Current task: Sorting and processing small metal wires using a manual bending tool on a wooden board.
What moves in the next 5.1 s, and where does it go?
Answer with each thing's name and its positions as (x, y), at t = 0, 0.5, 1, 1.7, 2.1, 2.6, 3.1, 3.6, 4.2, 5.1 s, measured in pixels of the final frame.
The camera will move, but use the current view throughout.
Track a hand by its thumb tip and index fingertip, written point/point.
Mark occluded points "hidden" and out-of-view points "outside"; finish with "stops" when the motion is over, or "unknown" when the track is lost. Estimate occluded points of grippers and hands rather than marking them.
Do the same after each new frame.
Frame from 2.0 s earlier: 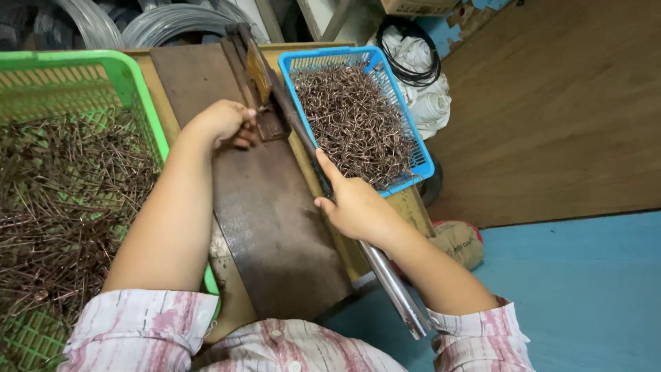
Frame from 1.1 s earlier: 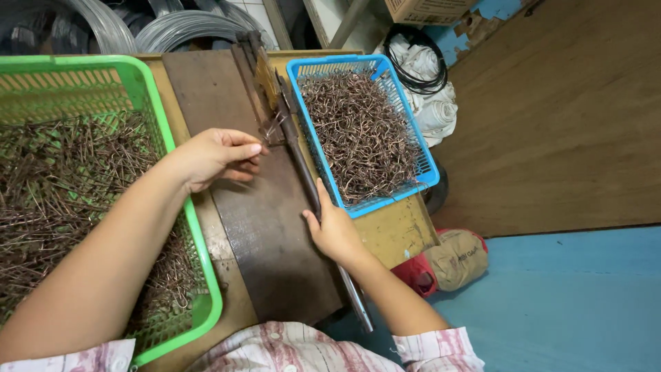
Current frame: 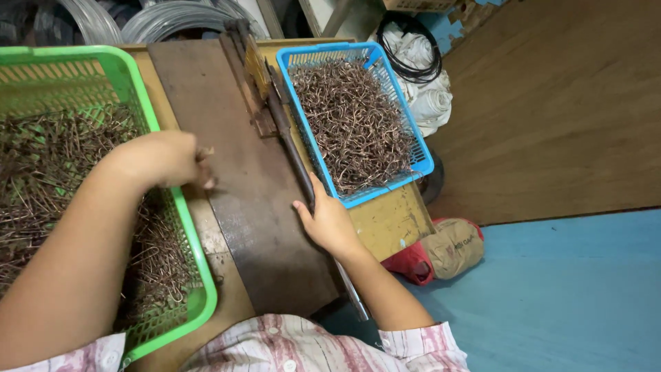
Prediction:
metal lever of the bending tool: (311, 202) (312, 201) (308, 196) (311, 171) (313, 176) stops
left hand: (201, 183)/(198, 180) (242, 131)/(213, 53) (154, 191)/(94, 144) (144, 207)/(113, 155) (127, 191)/(111, 177) (115, 183)/(106, 174) (109, 159)/(106, 146) (97, 151)/(98, 133) (51, 135)/(71, 121) (82, 146)/(86, 124)
right hand: (299, 205)/(315, 175) (299, 207)/(313, 174) (299, 203)/(311, 171) (300, 188)/(308, 157) stops

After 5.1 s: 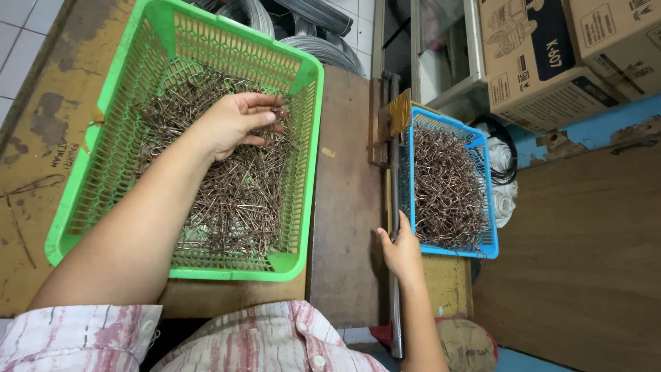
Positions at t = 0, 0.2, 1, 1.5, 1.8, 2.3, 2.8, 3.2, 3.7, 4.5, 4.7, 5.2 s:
small copper wire piece: hidden hidden (286, 138) (289, 132) (323, 137) (359, 138) (368, 134) (371, 134) (377, 135) (378, 136) (372, 136) (387, 140)
left hand: (271, 117)/(279, 104) (276, 128)/(276, 116) (277, 138)/(278, 118) (279, 141)/(281, 124) (306, 150)/(312, 141) (351, 149)/(358, 143) (355, 134)/(363, 133) (359, 133)/(369, 132) (367, 134)/(375, 134) (369, 136)/(377, 133) (371, 130)/(371, 117) (391, 106)/(401, 92)
right hand: (380, 230)/(397, 210) (380, 230)/(396, 210) (379, 230)/(395, 211) (381, 233)/(402, 203) (382, 237)/(398, 204) (384, 243)/(402, 207) (393, 243)/(410, 203) (394, 243)/(412, 202) (392, 243)/(412, 203) stops

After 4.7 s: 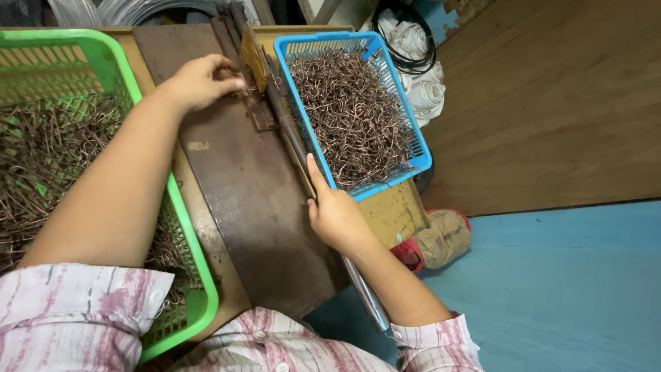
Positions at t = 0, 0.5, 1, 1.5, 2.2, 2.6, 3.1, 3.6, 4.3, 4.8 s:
left hand: (239, 86)/(233, 69) (231, 53)/(231, 29) (240, 86)/(235, 71) (247, 98)/(250, 88) (247, 98)/(251, 88) (224, 89)/(216, 55) (356, 154)/(352, 127) (352, 156)/(350, 127) (353, 158)/(354, 129) (351, 165)/(358, 131)
right hand: (315, 205)/(314, 156) (314, 202)/(318, 157) (314, 201)/(318, 157) (308, 204)/(312, 160) (308, 204)/(313, 159) (314, 202)/(318, 158) (306, 202)/(322, 192) (305, 201)/(320, 188) (309, 202)/(320, 194) (310, 205)/(318, 200)

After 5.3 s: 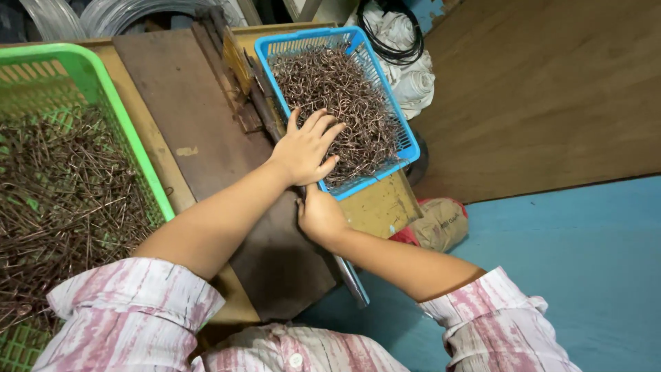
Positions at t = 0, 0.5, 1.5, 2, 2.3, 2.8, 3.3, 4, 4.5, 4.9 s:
small copper wire piece: (238, 95) (238, 95) (235, 86) (232, 89) (233, 87) (233, 89) (242, 100) (241, 96) (247, 102) (194, 164)
left hand: (335, 160)/(340, 125) (335, 160)/(337, 126) (226, 82)/(219, 90) (225, 85)/(224, 96) (225, 83)/(223, 92) (225, 85)/(226, 91) (233, 105)/(236, 114) (233, 112)/(236, 110) (246, 126)/(246, 121) (197, 199)/(184, 184)
right hand: (299, 202)/(307, 195) (294, 202)/(306, 192) (293, 207)/(293, 160) (299, 205)/(295, 157) (297, 203)/(294, 159) (295, 205)/(292, 159) (302, 202)/(298, 152) (297, 207)/(295, 161) stops

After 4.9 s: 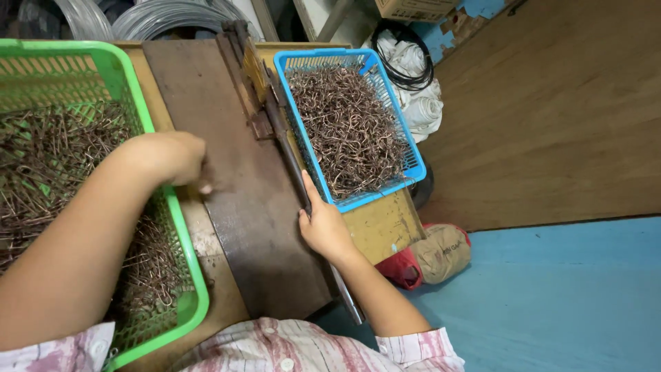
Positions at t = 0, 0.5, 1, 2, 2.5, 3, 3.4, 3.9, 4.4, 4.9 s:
metal lever of the bending tool: (307, 206) (305, 205) (303, 207) (308, 182) (308, 186) stops
small copper wire piece: hidden hidden hidden hidden hidden (61, 131) (65, 129) (72, 135) (75, 134) (92, 136)
left hand: (207, 199)/(197, 183) (249, 98)/(201, 32) (134, 185)/(41, 144) (143, 176)/(82, 153) (116, 186)/(58, 132) (52, 146)/(33, 132) (55, 131)/(43, 120) (72, 145)/(57, 129) (68, 154)/(65, 131) (91, 160)/(72, 135)
right hand: (303, 216)/(304, 174) (305, 217)/(308, 173) (301, 217)/(305, 172) (303, 200)/(307, 158) (302, 203)/(306, 160) (296, 202)/(301, 161) stops

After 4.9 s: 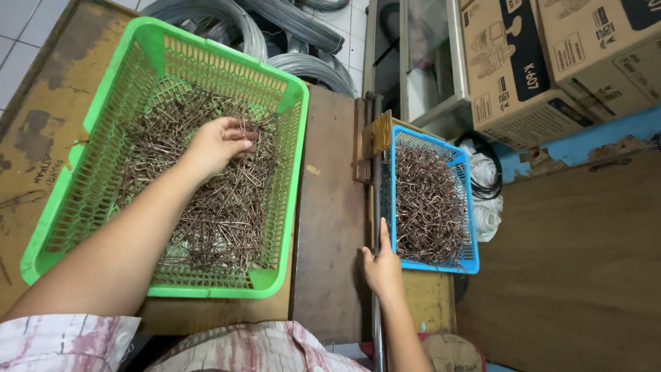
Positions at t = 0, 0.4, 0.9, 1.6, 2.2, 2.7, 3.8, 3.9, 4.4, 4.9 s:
metal lever of the bending tool: (377, 240) (378, 236) (380, 247) (381, 249) (392, 249) (391, 249) (386, 246) (386, 247) stops
small copper wire piece: (256, 129) (261, 133) (318, 135) (358, 149) (359, 148) (363, 152) (365, 150) (364, 150) (383, 152) (383, 152)
left hand: (247, 144)/(244, 122) (262, 147)/(260, 133) (300, 153)/(305, 144) (339, 145)/(341, 148) (345, 146)/(349, 146) (353, 152)/(361, 149) (355, 146)/(363, 138) (354, 154)/(363, 132) (429, 232)/(440, 205) (420, 237)/(432, 208)
right hand: (363, 251)/(382, 220) (364, 249)/(382, 216) (368, 255)/(386, 222) (370, 258)/(388, 224) (381, 256)/(396, 222) (381, 258)/(396, 223) (379, 257)/(397, 221) (379, 257)/(397, 222) (371, 256)/(388, 245) (375, 254)/(384, 251)

